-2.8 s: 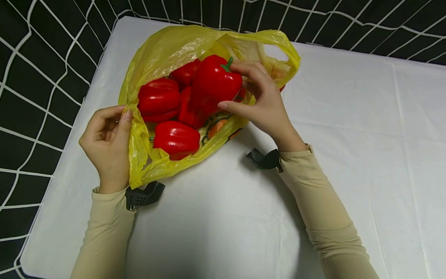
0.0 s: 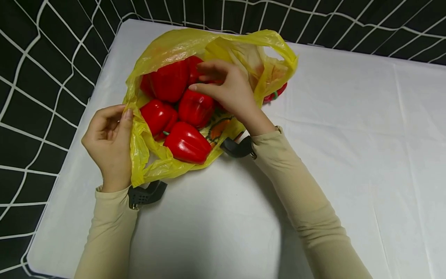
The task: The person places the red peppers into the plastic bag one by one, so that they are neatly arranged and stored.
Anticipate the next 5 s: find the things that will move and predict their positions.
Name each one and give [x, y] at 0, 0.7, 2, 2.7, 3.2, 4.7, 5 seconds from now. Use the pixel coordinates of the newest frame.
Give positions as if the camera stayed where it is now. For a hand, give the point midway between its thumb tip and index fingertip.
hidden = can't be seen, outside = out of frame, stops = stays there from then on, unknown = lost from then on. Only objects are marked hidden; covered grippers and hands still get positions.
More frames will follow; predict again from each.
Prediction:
right hand: [207, 84] [247, 94] [309, 68] [290, 81] [283, 84] stops

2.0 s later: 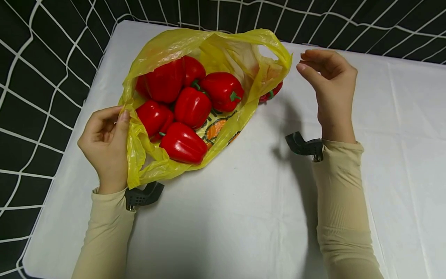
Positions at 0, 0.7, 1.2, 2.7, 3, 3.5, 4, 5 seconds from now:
red bell pepper: [270, 88] [270, 88] [270, 88] [271, 88] [273, 87] [279, 78] [298, 61] [329, 37]
right hand: [304, 67] [285, 80] [279, 83] [276, 87] [277, 86] [285, 82] [307, 67] [340, 47]

